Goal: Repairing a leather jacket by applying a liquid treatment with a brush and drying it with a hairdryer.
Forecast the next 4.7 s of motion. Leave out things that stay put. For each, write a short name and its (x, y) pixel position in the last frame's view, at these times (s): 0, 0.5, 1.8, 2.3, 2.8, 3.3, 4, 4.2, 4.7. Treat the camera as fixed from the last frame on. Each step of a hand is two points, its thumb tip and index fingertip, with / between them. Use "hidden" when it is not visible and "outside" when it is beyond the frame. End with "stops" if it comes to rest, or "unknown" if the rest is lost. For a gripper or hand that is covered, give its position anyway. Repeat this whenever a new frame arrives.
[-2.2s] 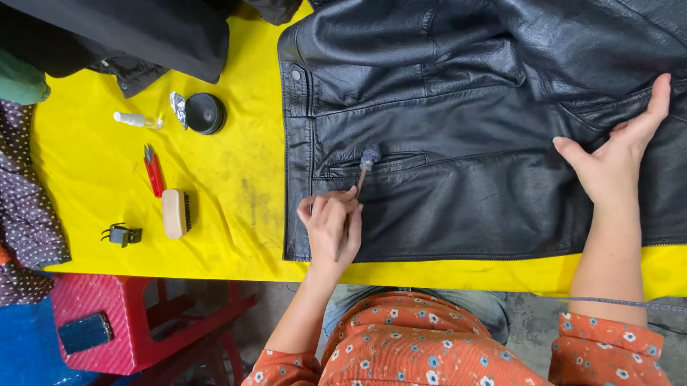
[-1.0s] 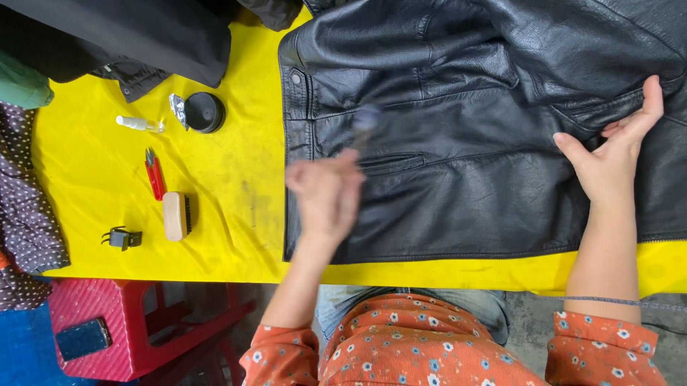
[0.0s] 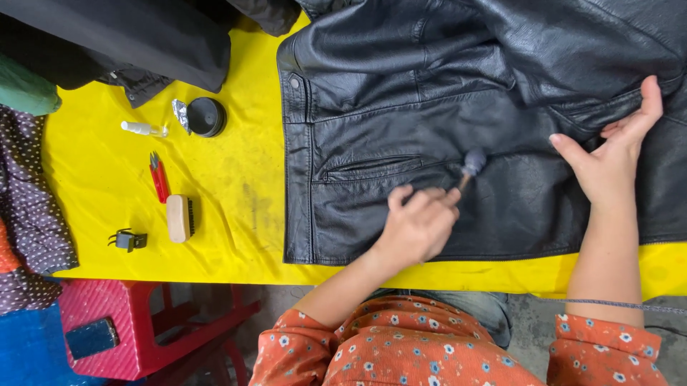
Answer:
wooden-handled dauber brush: (464, 182) (444, 145) (429, 146) (416, 131) (426, 128) (430, 167) (389, 180) (423, 180) (448, 173)
left hand: (449, 216)/(453, 216) (438, 157)/(437, 159) (425, 171)/(423, 173) (415, 152)/(413, 151) (421, 146)/(421, 146) (427, 180)/(426, 211) (387, 200)/(391, 191) (437, 211)/(436, 200) (452, 207)/(454, 196)
right hand: (554, 139)/(650, 85) (555, 138)/(651, 83) (551, 140)/(649, 85) (583, 118)/(651, 82) (590, 114)/(663, 81) (588, 116)/(659, 82) stops

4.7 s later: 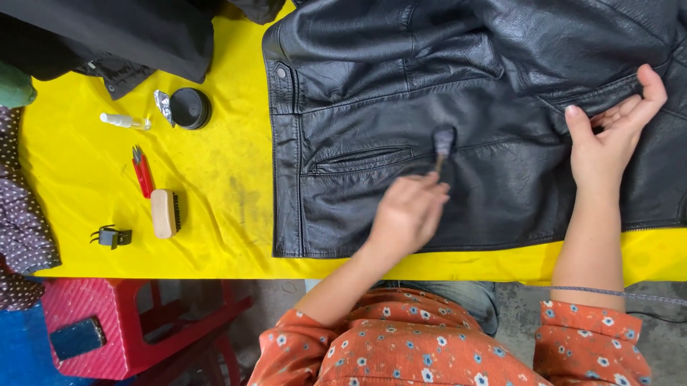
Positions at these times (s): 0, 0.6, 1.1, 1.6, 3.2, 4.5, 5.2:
wooden-handled dauber brush: (439, 164) (435, 151) (437, 145) (379, 154) (288, 179) (285, 187) (283, 186)
blue hairdryer: hidden hidden hidden hidden hidden (625, 124) (609, 118)
left hand: (442, 198)/(445, 187) (440, 182)/(442, 176) (438, 171)/(439, 166) (372, 172)/(378, 166) (262, 203)/(278, 193) stops
right hand: (573, 108)/(643, 70) (589, 100)/(666, 69) (595, 99)/(676, 73) (564, 112)/(655, 71) unknown

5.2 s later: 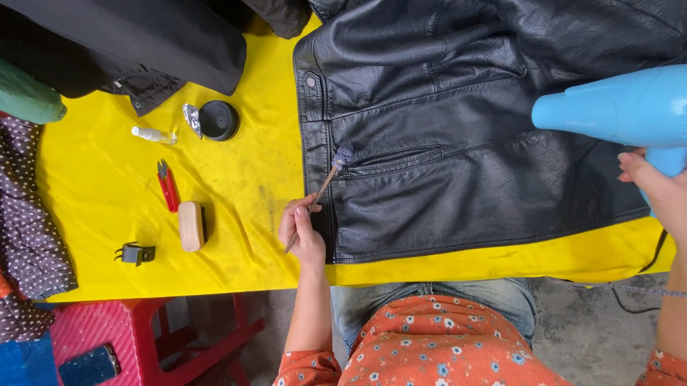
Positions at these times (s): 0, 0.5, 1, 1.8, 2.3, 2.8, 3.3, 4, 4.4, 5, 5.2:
blue hairdryer: (628, 110) (622, 122) (642, 113) (617, 94) (559, 133) (522, 126) (608, 106) (621, 76) (590, 80) (567, 95) (519, 123)
right hand: (616, 153)/(625, 153) (608, 165)/(624, 149) (637, 155)/(653, 134) (594, 135)/(630, 104) (565, 169)/(584, 153) (529, 168)/(549, 150) (589, 153)/(621, 145) (602, 121)/(634, 86) (581, 126)/(606, 102) (566, 142)/(593, 112) (535, 164)/(555, 138)

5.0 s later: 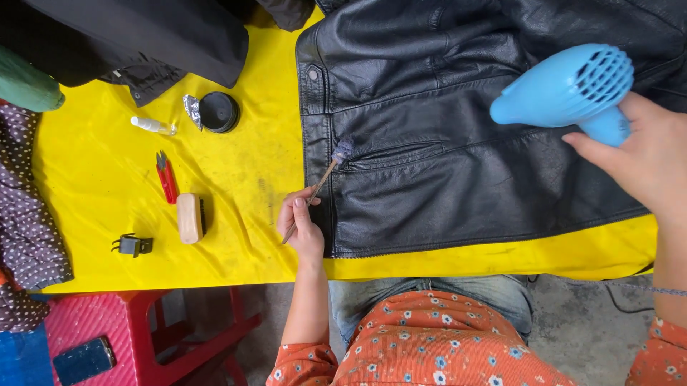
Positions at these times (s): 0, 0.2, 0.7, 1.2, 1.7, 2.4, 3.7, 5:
blue hairdryer: (569, 91) (521, 119) (635, 90) (598, 77) (491, 108) (516, 111) (625, 84) (595, 73)
right hand: (567, 138)/(595, 109) (536, 159)/(557, 134) (618, 134)/(655, 93) (590, 123)/(621, 94) (513, 148)/(522, 121) (538, 147)/(560, 125) (618, 134)/(640, 108) (582, 123)/(597, 112)

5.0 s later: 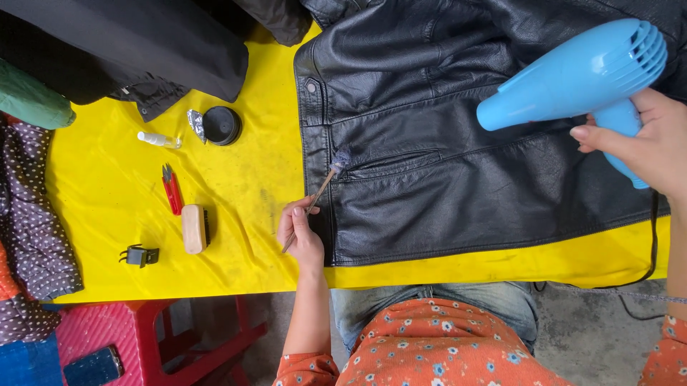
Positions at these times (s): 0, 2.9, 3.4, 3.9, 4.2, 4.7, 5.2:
wooden-handled dauber brush: (320, 191) (487, 163) (484, 156) (288, 177) (293, 150) (266, 126) (252, 99)
black leather jacket: (499, 119) (499, 119) (499, 119) (493, 120) (492, 120) (482, 109) (474, 90)
left hand: (295, 209)/(310, 202) (484, 202)/(482, 195) (483, 180)/(477, 186) (315, 200)/(313, 189) (321, 165)/(313, 152) (308, 146)/(291, 123) (287, 120)/(272, 96)

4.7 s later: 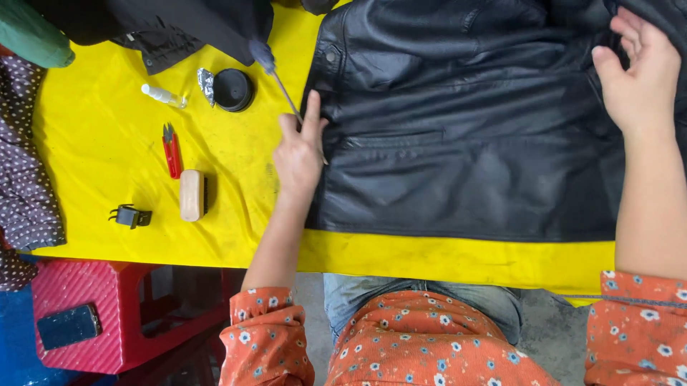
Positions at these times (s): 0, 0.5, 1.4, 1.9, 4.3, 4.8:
wooden-handled dauber brush: (286, 94) (273, 62) (434, 62) (371, 64) (218, 120) (235, 129)
black leather jacket: (505, 109) (503, 87) (496, 94) stops
left hand: (325, 122)/(313, 95) (306, 91)/(295, 63) (433, 105)/(447, 86) (387, 112)/(395, 81) (220, 135)/(225, 125) (269, 139)/(274, 119)
right hand: (600, 48)/(621, 9) (594, 19)/outside (482, 113)/(490, 73) (426, 142)/(432, 96) (678, 236)/(668, 226) unknown

